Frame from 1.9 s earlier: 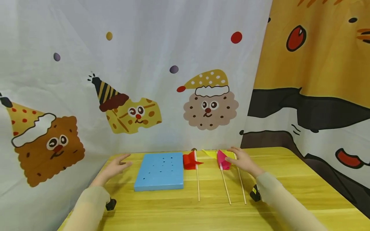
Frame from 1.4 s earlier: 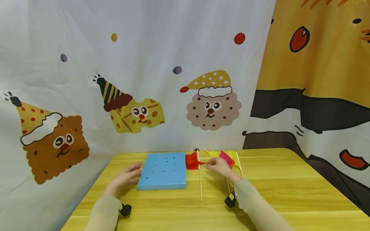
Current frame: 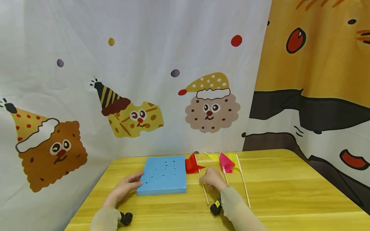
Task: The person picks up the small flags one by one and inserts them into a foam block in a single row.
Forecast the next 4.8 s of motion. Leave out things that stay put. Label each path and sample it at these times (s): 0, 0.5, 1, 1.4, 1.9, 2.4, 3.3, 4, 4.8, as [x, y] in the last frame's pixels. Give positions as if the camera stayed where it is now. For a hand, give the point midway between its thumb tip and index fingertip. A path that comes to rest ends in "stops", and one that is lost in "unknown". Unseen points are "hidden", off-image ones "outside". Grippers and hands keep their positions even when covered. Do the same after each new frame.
red flag on a wooden stick: [198, 171] [201, 170] [202, 171] [203, 166] [201, 152] [194, 134] [162, 130] [153, 130] [150, 132]
right hand: [204, 183] [207, 179] [206, 176] [206, 172] [206, 158] [198, 143] [168, 142] [156, 143] [153, 145]

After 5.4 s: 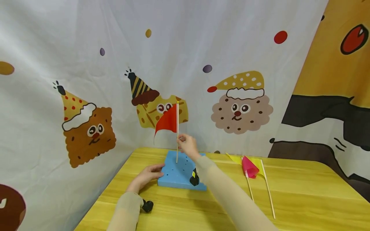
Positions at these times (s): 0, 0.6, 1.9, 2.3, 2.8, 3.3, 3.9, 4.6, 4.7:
red flag on a wooden stick: [176, 127] [175, 128] [173, 134] stops
right hand: [177, 140] [177, 140] [180, 146] [218, 150] [248, 169] [253, 183] [253, 189] [253, 185] [252, 183]

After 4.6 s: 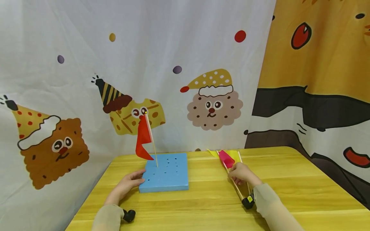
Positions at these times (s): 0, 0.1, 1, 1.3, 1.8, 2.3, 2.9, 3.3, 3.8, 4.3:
pink flag on a wooden stick: [227, 168] [226, 166] [213, 143] [204, 140] [195, 140] [183, 141] [167, 141] [168, 141] [169, 140] [168, 137]
right hand: [231, 177] [230, 175] [216, 155] [208, 153] [199, 152] [185, 153] [169, 148] [170, 146] [169, 147] [169, 144]

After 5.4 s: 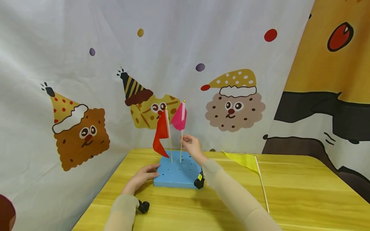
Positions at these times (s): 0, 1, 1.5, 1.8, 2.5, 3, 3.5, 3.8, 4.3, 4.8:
right hand: [181, 140] [180, 143] [181, 145] [180, 146] [182, 147] [208, 147] [254, 165] [264, 178] [267, 185] [266, 185]

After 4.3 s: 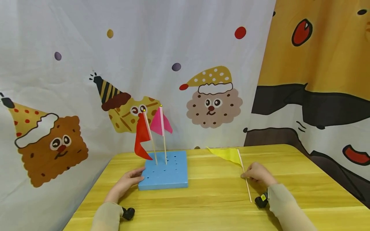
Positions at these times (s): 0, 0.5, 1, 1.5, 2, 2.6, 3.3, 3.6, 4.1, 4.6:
yellow flag on a wooden stick: [241, 164] [240, 161] [240, 162] [239, 162] [237, 153] [215, 139] [184, 133] [180, 130] [177, 127] [176, 125]
right hand: [248, 177] [248, 177] [245, 169] [242, 166] [240, 154] [216, 142] [187, 139] [182, 137] [178, 135] [176, 134]

